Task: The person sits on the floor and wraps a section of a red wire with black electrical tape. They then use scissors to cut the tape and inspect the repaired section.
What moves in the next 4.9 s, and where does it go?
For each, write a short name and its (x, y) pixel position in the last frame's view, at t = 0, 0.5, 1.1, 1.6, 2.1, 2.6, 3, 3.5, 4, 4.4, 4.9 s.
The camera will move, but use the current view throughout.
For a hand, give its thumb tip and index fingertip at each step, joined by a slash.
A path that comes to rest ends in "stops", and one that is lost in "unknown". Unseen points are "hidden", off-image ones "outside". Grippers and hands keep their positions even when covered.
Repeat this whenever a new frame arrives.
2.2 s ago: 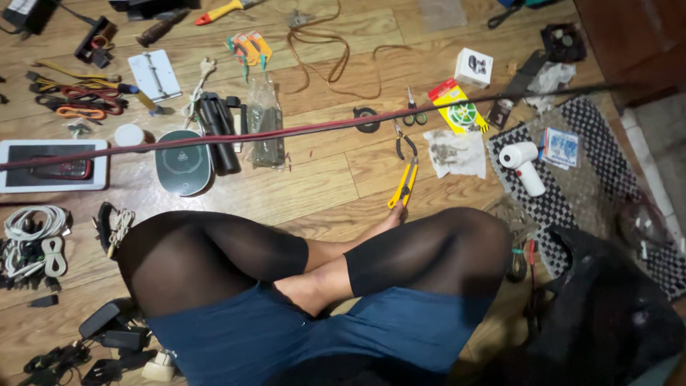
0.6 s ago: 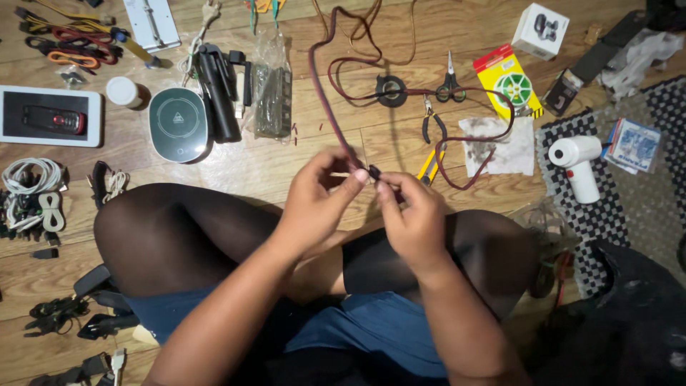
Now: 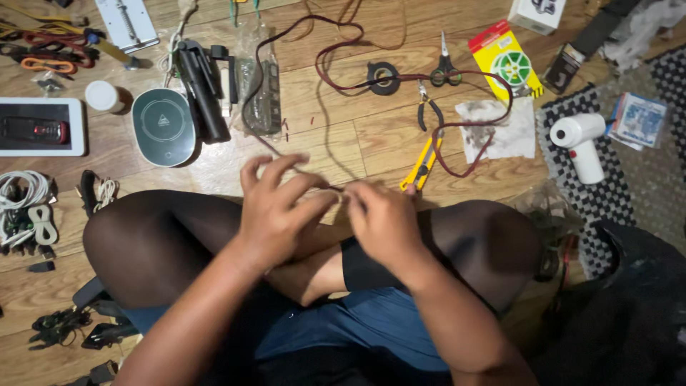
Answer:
red and black wire: (322, 184) (398, 111) (377, 104) (403, 106) (388, 109) (388, 121) (418, 189) (205, 193) (224, 253) (255, 221) (278, 172)
left hand: (322, 201)/(326, 194) (292, 127)/(290, 121) (295, 125)/(287, 125) (286, 123)/(278, 128) (293, 130)/(284, 130) (370, 206)/(363, 191) (385, 362)/(373, 347) outside (140, 144)/(183, 161) (235, 188)/(296, 200) (222, 178)/(274, 199)
right hand: (348, 196)/(347, 190) (408, 148)/(402, 147) (392, 146)/(388, 144) (402, 140)/(396, 141) (391, 143)/(384, 143) (385, 143)/(376, 139) (377, 186)/(419, 148) (294, 227)/(301, 207) (314, 243)/(302, 218) (288, 208)/(301, 197) (320, 174)/(321, 164)

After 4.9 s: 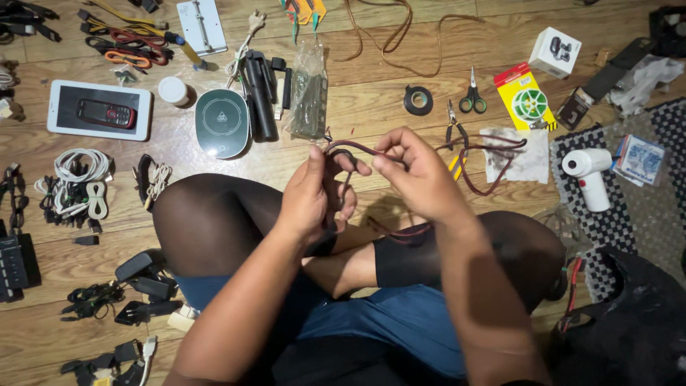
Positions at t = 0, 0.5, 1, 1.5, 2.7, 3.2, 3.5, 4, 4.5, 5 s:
red and black wire: (348, 150) (288, 140) (253, 123) (240, 128) (373, 185) (257, 136) (246, 143) (242, 142) (194, 115) (25, 54)
left hand: (310, 146)/(345, 169) (213, 106)/(249, 127) (190, 101)/(227, 110) (177, 103)/(215, 111) (373, 213)/(360, 200) (192, 134)/(234, 169) (180, 135)/(224, 167) (172, 122)/(209, 153) (98, 99)/(152, 121) outside
right hand: (378, 158)/(379, 150) (371, 189)/(379, 173) (419, 164)/(419, 167) (412, 171)/(411, 171) (432, 116)/(441, 136) (461, 124)/(452, 86) (399, 122)/(400, 105) (384, 181)/(384, 206) (369, 198)/(385, 176) (376, 168)/(358, 155)

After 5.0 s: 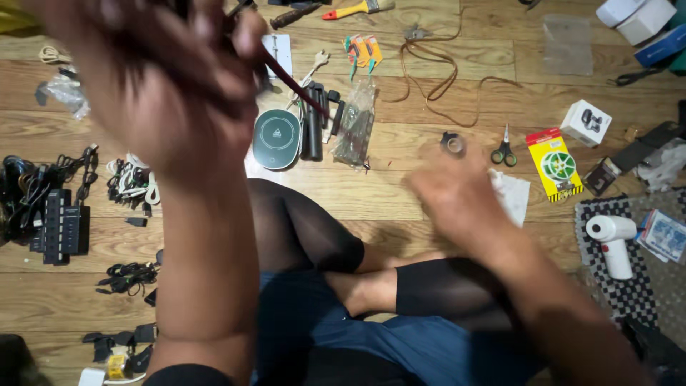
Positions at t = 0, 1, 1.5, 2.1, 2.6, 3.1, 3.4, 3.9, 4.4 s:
red and black wire: (198, 59) (410, 190) (374, 159) (367, 161) (333, 136) (338, 133) (308, 121) (270, 104) (276, 104)
left hand: (30, 18)/outside (389, 199)/(415, 189) (349, 132)/(375, 146) (338, 134)/(364, 141) (297, 112)/(325, 129) (303, 107)/(329, 120) (277, 105)/(302, 117) (218, 87)/(253, 96) (282, 114)/(284, 92)
right hand: (421, 194)/(406, 179) (463, 132)/(456, 148) (391, 195)/(407, 163) (364, 205)/(376, 198) (458, 182)/(464, 179) (399, 218)/(404, 237) (397, 218)/(411, 213) (427, 223)/(415, 241) (406, 215)/(409, 211)

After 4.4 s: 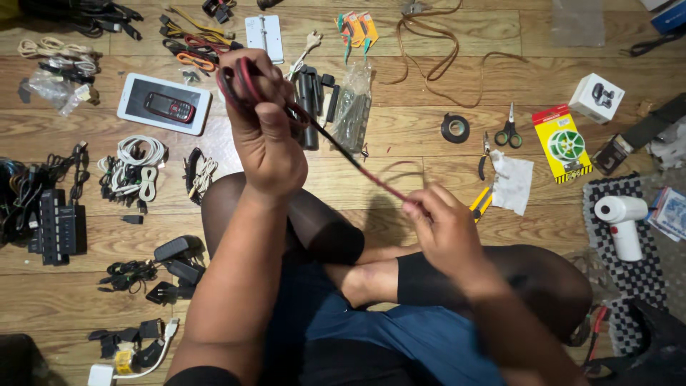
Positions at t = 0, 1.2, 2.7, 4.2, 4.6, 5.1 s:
red and black wire: (263, 96) (399, 202) (404, 179) (379, 160) (382, 168) (355, 144)
left hand: (266, 108)/(268, 84) (408, 181)/(422, 200) (394, 145)/(412, 161) (369, 151)/(396, 144) (361, 151)/(394, 146) (329, 124)/(357, 131)
right hand: (407, 208)/(410, 203) (459, 161)/(461, 182) (496, 126)/(500, 124) (409, 192)/(418, 169) (382, 215)/(386, 208) (418, 211)/(435, 201)

